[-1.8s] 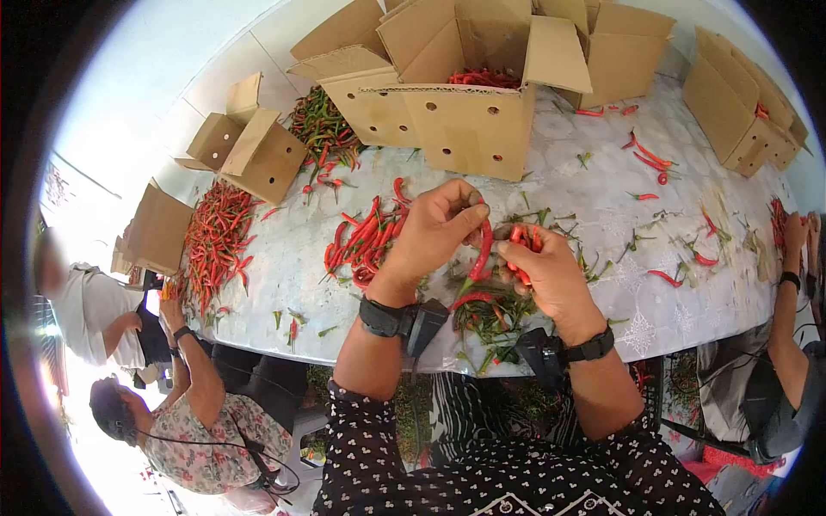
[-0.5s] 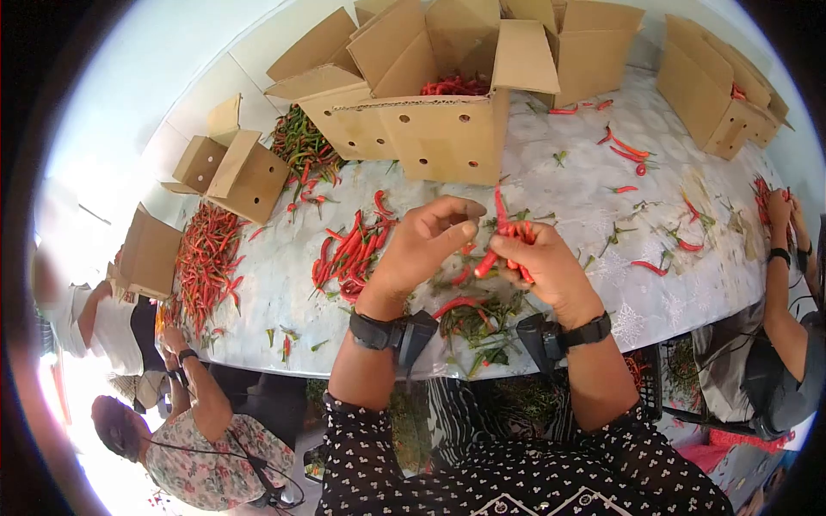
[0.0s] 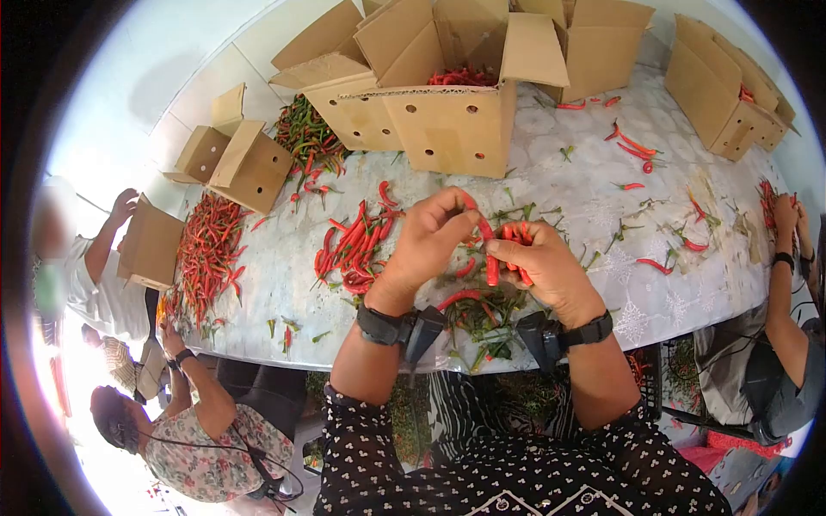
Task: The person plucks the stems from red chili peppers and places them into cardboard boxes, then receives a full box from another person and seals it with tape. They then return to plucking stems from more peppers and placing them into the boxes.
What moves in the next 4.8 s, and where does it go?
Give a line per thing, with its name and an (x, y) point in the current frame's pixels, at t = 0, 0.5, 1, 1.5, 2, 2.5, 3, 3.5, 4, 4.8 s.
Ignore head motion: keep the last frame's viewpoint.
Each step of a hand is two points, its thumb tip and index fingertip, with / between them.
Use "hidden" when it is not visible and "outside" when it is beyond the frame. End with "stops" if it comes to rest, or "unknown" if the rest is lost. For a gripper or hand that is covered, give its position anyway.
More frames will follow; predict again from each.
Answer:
bunch of red chili peppers: (514, 249) (536, 238) (539, 234) (527, 240) (516, 240) (531, 230) (539, 228) (535, 228) (528, 233) (628, 223)
open cardboard box of red chilies: (342, 90) (342, 90) (342, 90) (342, 90) (342, 90) (342, 90) (342, 90) (342, 90) (304, 98) (341, 51)
open cardboard box of orange chilies: (596, 48) (596, 48) (596, 48) (596, 48) (596, 48) (596, 48) (596, 48) (596, 48) (596, 48) (608, 34)
left hand: (477, 213)/(474, 221) (484, 233)/(478, 234) (463, 239)/(454, 226) (462, 270)/(462, 254) (487, 235)/(489, 229) (490, 240)/(489, 238) (455, 209)/(449, 193) (327, 90)/(322, 61) (339, 173)/(341, 167) (647, 25)/outside
right hand: (491, 242)/(491, 251) (532, 209)/(524, 224) (530, 205)/(529, 213) (516, 217)/(515, 224) (503, 225)/(502, 227) (523, 208)/(517, 212) (533, 207)/(530, 208) (528, 209)/(525, 206) (518, 215)/(519, 214) (624, 201)/(622, 203)

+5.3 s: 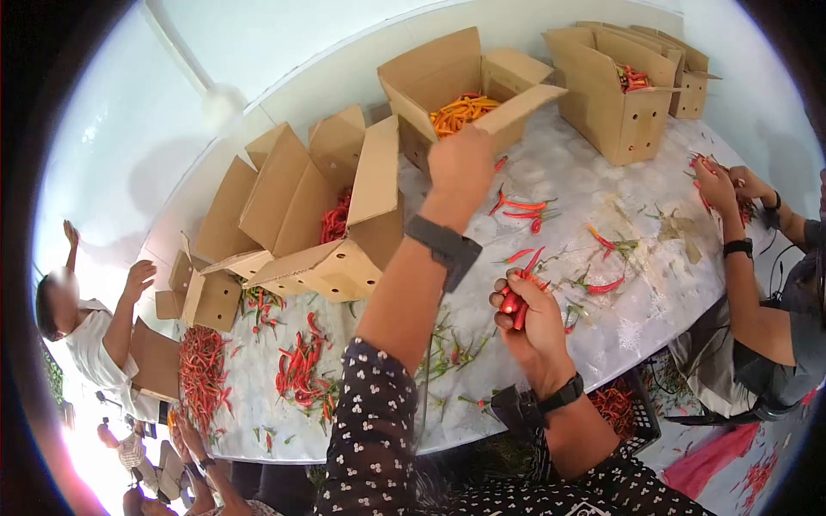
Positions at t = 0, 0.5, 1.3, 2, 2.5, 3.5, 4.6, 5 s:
bunch of red chili peppers: (519, 297) (500, 302) (405, 360) (390, 359) (383, 369) hidden hidden hidden
open cardboard box of orange chilies: (467, 103) (450, 119) stops
left hand: (478, 154)/(473, 150) (449, 189)/(441, 187) (359, 370)/(360, 364) (365, 344)/(364, 350) (354, 350)/(363, 361) (314, 346)/(309, 336) (328, 326)/(329, 318) (362, 336)/(366, 329)
right hand: (515, 275)/(513, 276) (498, 278)/(494, 277) (386, 347)/(392, 350) (373, 360)/(379, 355) (369, 373)/(370, 362) (337, 350)/(340, 352) (393, 330)/(390, 334) (385, 334)/(384, 344)

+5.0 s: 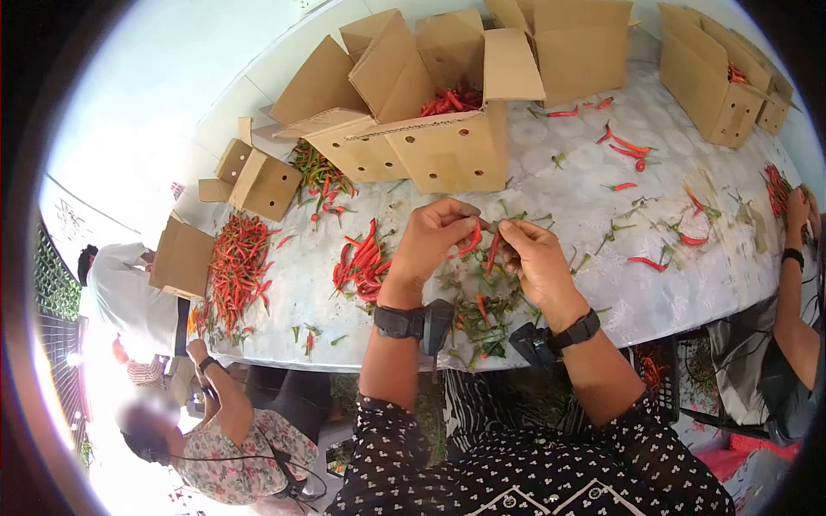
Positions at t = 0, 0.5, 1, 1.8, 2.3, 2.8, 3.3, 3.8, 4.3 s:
bunch of red chili peppers: (494, 246) (498, 254) (502, 255) (519, 257) (540, 241) (572, 225) (557, 232) (543, 239) (508, 251)
pile of green chili stems: (481, 307) (481, 307) (481, 307) (481, 307) (481, 307) (526, 309) (525, 363) hidden hidden
left hand: (473, 222)/(476, 216) (477, 233)/(478, 231) (446, 217)/(456, 213) (356, 256)/(339, 245) (439, 243)/(423, 211) (530, 313)/(536, 281) (520, 367)/(520, 341) (423, 299)/(411, 262) (484, 229)/(488, 235)
right hand: (503, 223)/(498, 234) (500, 225)/(495, 240) (505, 226)/(484, 233) (511, 223)/(500, 223) (537, 205)/(527, 210) (574, 190)/(563, 201) (558, 199)/(549, 210) (542, 208)/(532, 216) (509, 231)/(503, 238)

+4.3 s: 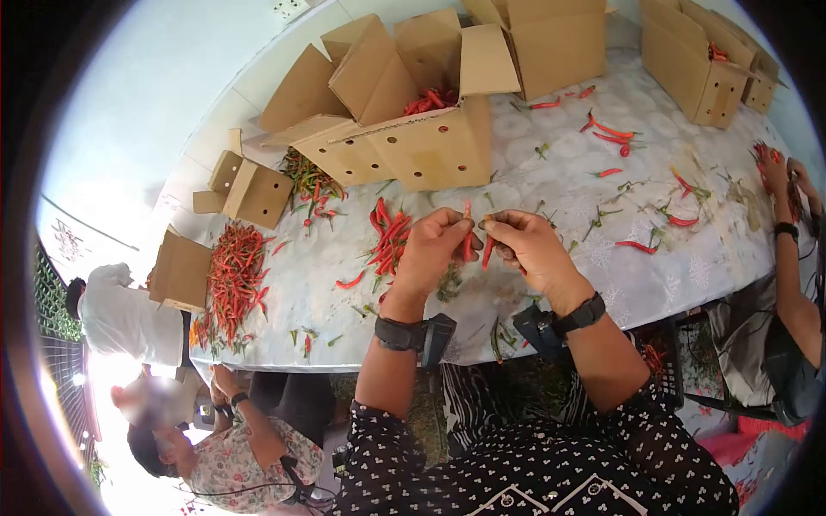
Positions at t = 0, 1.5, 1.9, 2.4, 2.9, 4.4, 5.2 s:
bunch of red chili peppers: (492, 243) (506, 238) (505, 238) (514, 229) (507, 243) (495, 245) (512, 231)
small red chili pepper: hidden hidden hidden hidden hidden (450, 256) (301, 117)
left hand: (467, 222)/(472, 228) (413, 228)/(406, 223) (436, 245)/(428, 234) (446, 242)/(439, 232) (460, 255)/(447, 249) (463, 269)/(456, 252) (311, 136)/(305, 150)
right hand: (491, 222)/(486, 230) (500, 214)/(496, 223) (491, 219)/(490, 225) (507, 208)/(500, 218) (495, 218)/(489, 227) (470, 251)/(474, 250) (487, 225)/(482, 225)

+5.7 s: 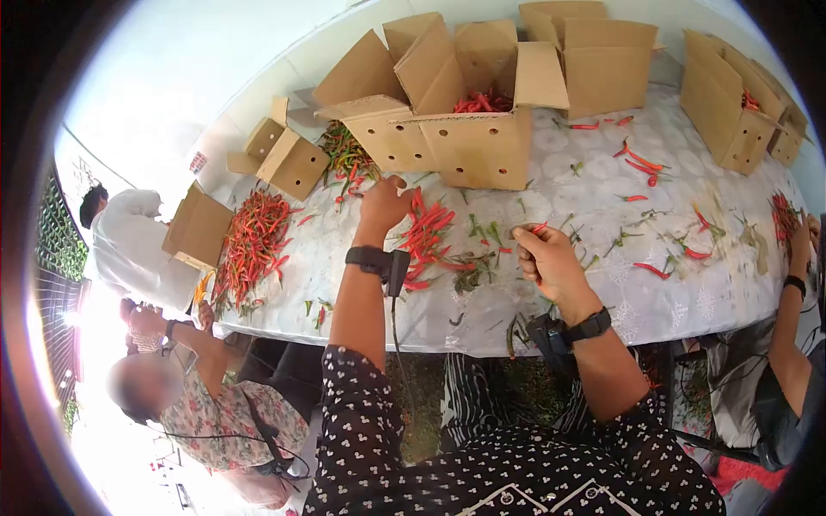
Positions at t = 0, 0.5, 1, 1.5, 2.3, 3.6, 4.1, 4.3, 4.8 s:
bunch of red chili peppers: (534, 237) (534, 237) (536, 234) (544, 227) (530, 238) (531, 241) (552, 233) (551, 236) (514, 260)
left hand: (412, 189)/(400, 190) (463, 226)/(459, 219) (484, 220)/(489, 214) (489, 203)/(508, 211) (481, 205)/(490, 219) (508, 221)/(507, 235) (511, 251)/(494, 242) (507, 236)/(499, 233) (490, 228)/(487, 236)
right hand: (516, 230)/(518, 237) (515, 233)/(514, 239) (517, 231)/(514, 233) (540, 214)/(538, 224) (526, 222)/(518, 224) (522, 234)/(514, 233) (550, 211)/(543, 212) (543, 216)/(541, 221) (508, 245)/(506, 245)

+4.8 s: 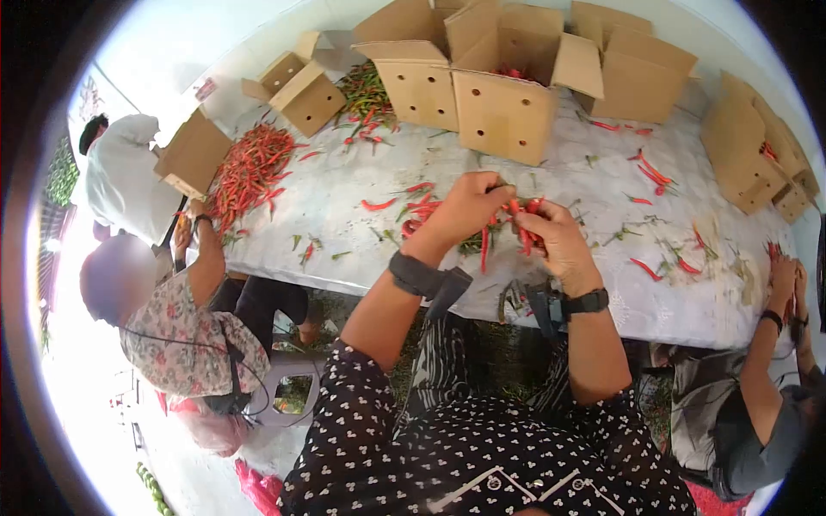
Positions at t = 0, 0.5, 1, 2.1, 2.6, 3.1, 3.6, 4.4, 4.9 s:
bunch of red chili peppers: (527, 226) (547, 218) (535, 224) (562, 219) (551, 223) (547, 220) (565, 217) (546, 226) (547, 220)
left hand: (511, 190)/(504, 198) (491, 222)/(468, 221) (501, 194)/(491, 208) (501, 200)/(510, 194) (490, 217)/(492, 204) (525, 212)/(525, 198) (528, 211)/(529, 202) (527, 186)/(524, 189) (517, 175)/(517, 192)
right hand: (525, 210)/(521, 210) (544, 203)/(537, 199) (523, 208)/(522, 212) (570, 192)/(561, 196) (547, 199)/(546, 203) (540, 201)/(537, 206) (575, 191)/(569, 199) (540, 203)/(535, 205) (541, 207)/(534, 199)

